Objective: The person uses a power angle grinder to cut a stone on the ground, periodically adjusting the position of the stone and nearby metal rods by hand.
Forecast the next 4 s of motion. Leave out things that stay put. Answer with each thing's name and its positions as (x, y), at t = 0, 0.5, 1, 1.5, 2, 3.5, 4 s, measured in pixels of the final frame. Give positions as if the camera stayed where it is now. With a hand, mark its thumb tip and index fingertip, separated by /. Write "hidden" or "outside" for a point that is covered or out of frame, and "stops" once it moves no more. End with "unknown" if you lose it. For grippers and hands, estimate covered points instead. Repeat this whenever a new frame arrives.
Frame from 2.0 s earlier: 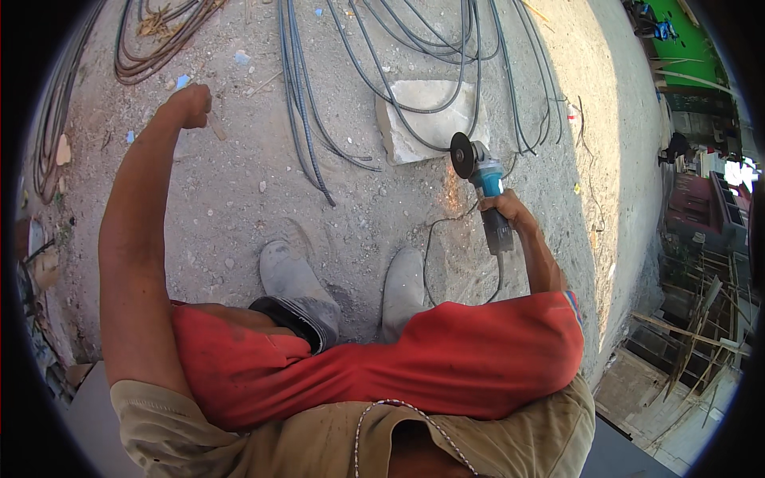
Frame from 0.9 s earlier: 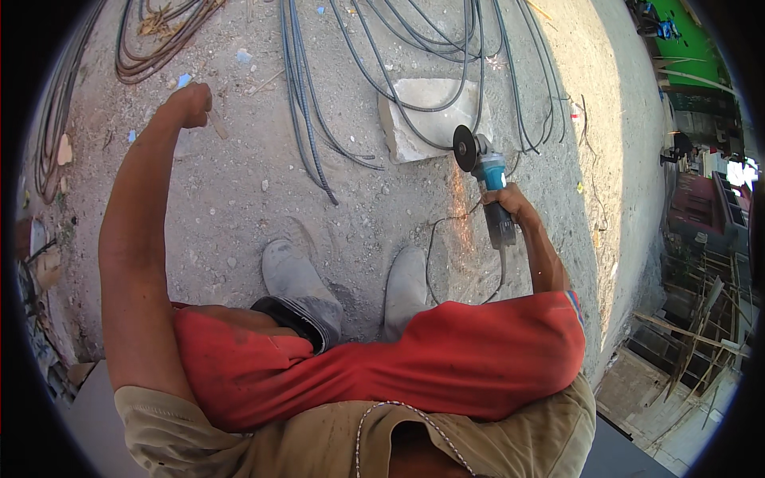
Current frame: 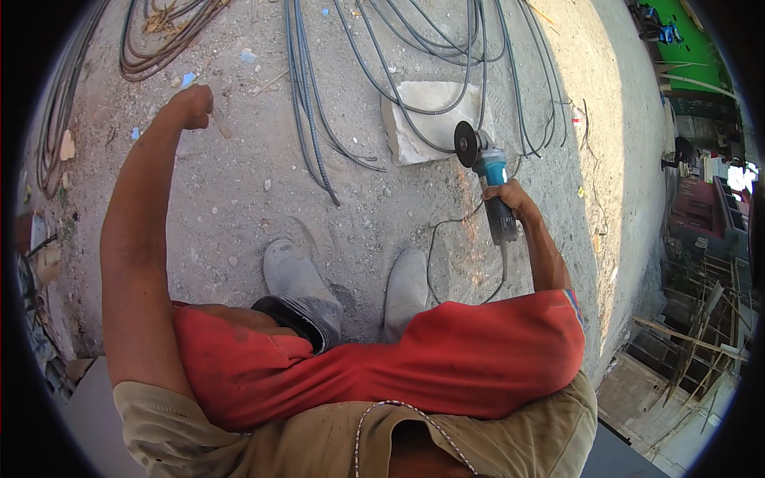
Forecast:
teal angle grinder: (494, 174) (492, 186) (495, 195) (521, 233) (526, 260) (527, 287) (522, 230)
left hand: (198, 119)/(201, 112) (201, 116)/(203, 109) (203, 114)/(207, 104) (380, 127)/(388, 108) (401, 134)/(403, 118) (421, 85)/(433, 62) (403, 70)/(403, 57)
right hand: (484, 195)/(488, 196) (486, 208)/(489, 207) (486, 219)/(490, 218) (508, 246)/(509, 240) (513, 273)/(514, 262) (515, 296)/(517, 285) (509, 246)/(513, 240)

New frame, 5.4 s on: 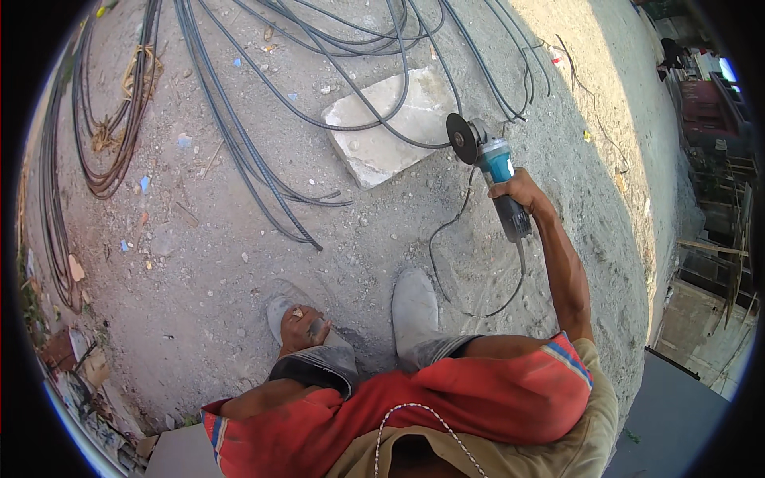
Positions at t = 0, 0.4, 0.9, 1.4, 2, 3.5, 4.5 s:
teal angle grinder: (496, 165) (498, 174) (494, 161) (499, 178) (498, 171) (545, 263) (547, 257)
bent steel rebar rod: (428, 146) (428, 146) (428, 146) (428, 146) (428, 146) (420, 144) (328, 191)
left hand: (329, 323)/(319, 319) (331, 321)/(320, 317) (329, 321)/(319, 315) (330, 321)/(319, 316) (331, 321)/(321, 315) (402, 151)/(394, 135) (304, 205)/(296, 177)
right hand: (493, 193)/(498, 189) (496, 202)/(502, 200) (492, 191)/(498, 188) (496, 206)/(503, 202) (495, 200)/(503, 197) (527, 282)/(532, 276) (530, 272)/(532, 262)

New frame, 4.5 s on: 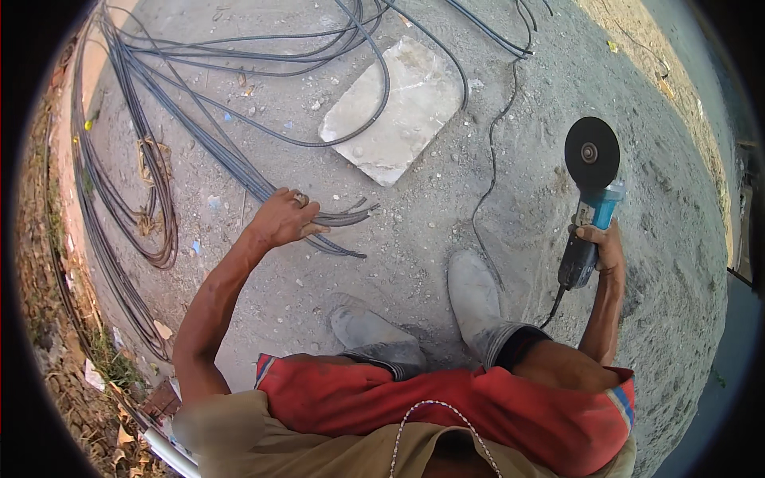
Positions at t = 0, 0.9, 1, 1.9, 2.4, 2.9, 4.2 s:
teal angle grinder: (594, 206) (613, 256) (619, 258) (577, 197) (525, 135) (426, 120) (419, 112)
bent steel rebar rod: (341, 140) hidden hidden (342, 136) (359, 129) stops
left hand: (325, 230)/(310, 207) outside outside (324, 155)/(305, 147) (330, 156)/(317, 148) (360, 326)/(347, 326) outside
right hand: (578, 229)/(580, 213) (596, 275)/(601, 256) (601, 277)/(606, 260) (565, 226)/(564, 205) (516, 175)/(516, 155) (437, 152)/(444, 140) (432, 141)/(440, 137)

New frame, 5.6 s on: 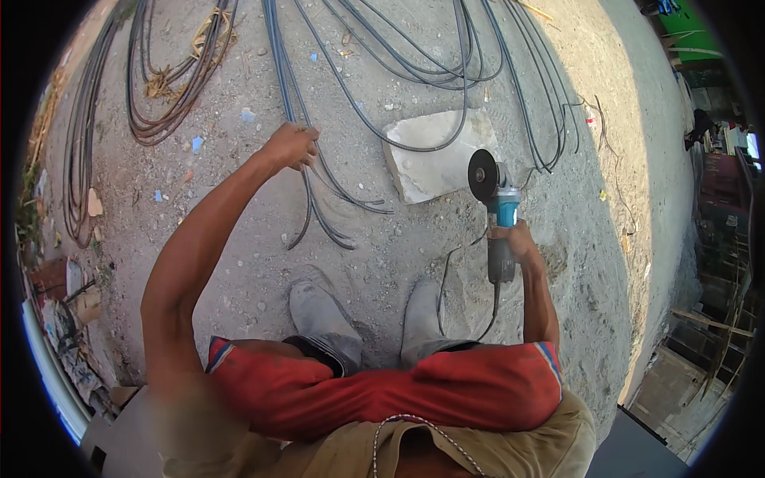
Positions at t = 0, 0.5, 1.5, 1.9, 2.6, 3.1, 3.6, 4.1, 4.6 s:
teal angle grinder: (502, 209) (532, 288) (557, 253) (501, 192) (476, 171) (475, 171) (483, 180) (474, 161) (476, 167)
bent steel rebar rod: (428, 149) (380, 143) (413, 160) (432, 150) stops
left hand: (319, 126)/(313, 140) (340, 87)/(341, 102) (349, 100)/(350, 119) (351, 142)/(333, 148) (341, 372)/(302, 317) (334, 394)/(302, 340) (330, 405)/(307, 357) (328, 407)/(306, 364) unknown
right hand: (491, 232)/(495, 230) (513, 302)/(520, 296) (543, 267)/(546, 263) (489, 214)/(494, 207) (470, 194)/(476, 193) (471, 194)/(475, 195) (477, 205)/(482, 205) (469, 186)/(473, 185) (472, 192)/(478, 193)

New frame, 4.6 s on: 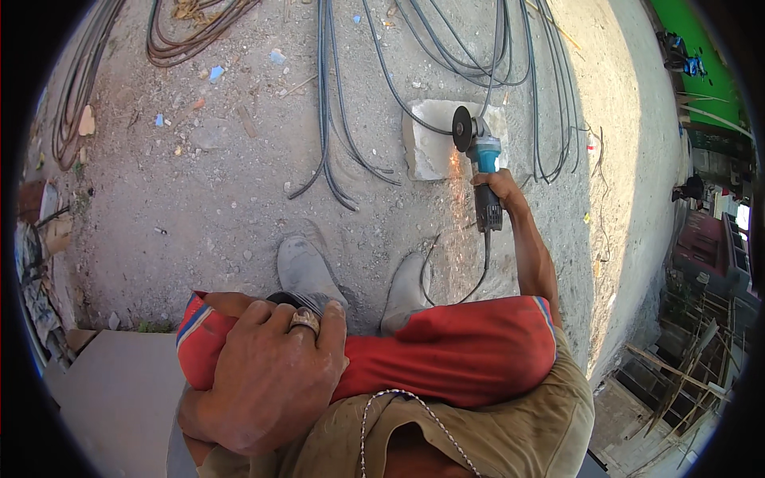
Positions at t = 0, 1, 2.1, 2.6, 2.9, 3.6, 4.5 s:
teal angle grinder: (484, 159) (483, 168) (488, 162) (485, 156) (481, 156) (486, 172) (496, 190)
right hand: (475, 182)/(479, 183) (474, 192)/(478, 194) (477, 183)/(481, 185) (475, 178)/(480, 180) (471, 178)/(476, 180) (477, 193)/(479, 194) (482, 209)/(484, 210)

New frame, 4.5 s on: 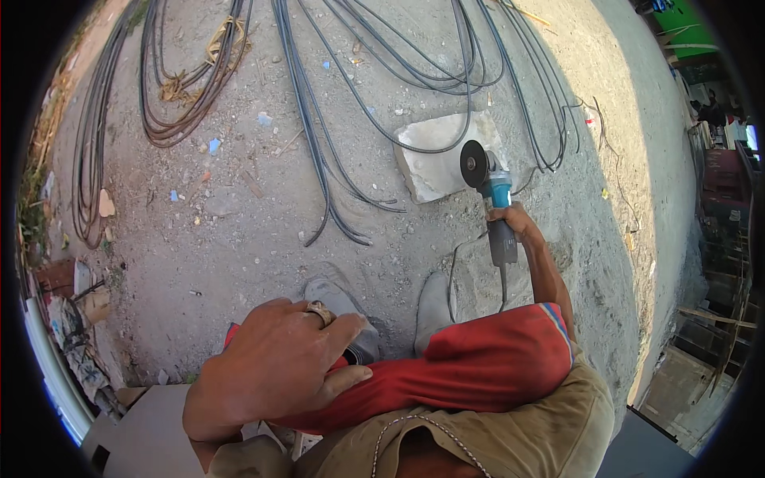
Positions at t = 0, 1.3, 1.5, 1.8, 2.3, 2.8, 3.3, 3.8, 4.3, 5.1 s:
teal angle grinder: (497, 195) (567, 306) (565, 318) (584, 298) (524, 200) (490, 169) (491, 170) (491, 170) (496, 178) (507, 180)
bent steel rebar rod: (435, 151) (386, 145) (362, 75) (416, 157) (444, 147) stops
left hand: (355, 371)/(345, 321) (318, 72)/(332, 88) (323, 34)/(326, 41) (359, 93)/(366, 108) (356, 153)/(349, 170) (286, 278)/(302, 297) (331, 308)/(331, 327) (326, 307)/(326, 325) (330, 311)/(327, 326) (408, 268)/(394, 248)
right hand: (488, 216)/(491, 216) (555, 316)/(555, 303) (555, 326)/(553, 317) (576, 305)/(573, 297) (512, 216)/(516, 211) (483, 193)/(489, 193) (485, 191)/(490, 191) (484, 193)/(489, 193) (490, 202)/(494, 202) (495, 200)/(496, 198)

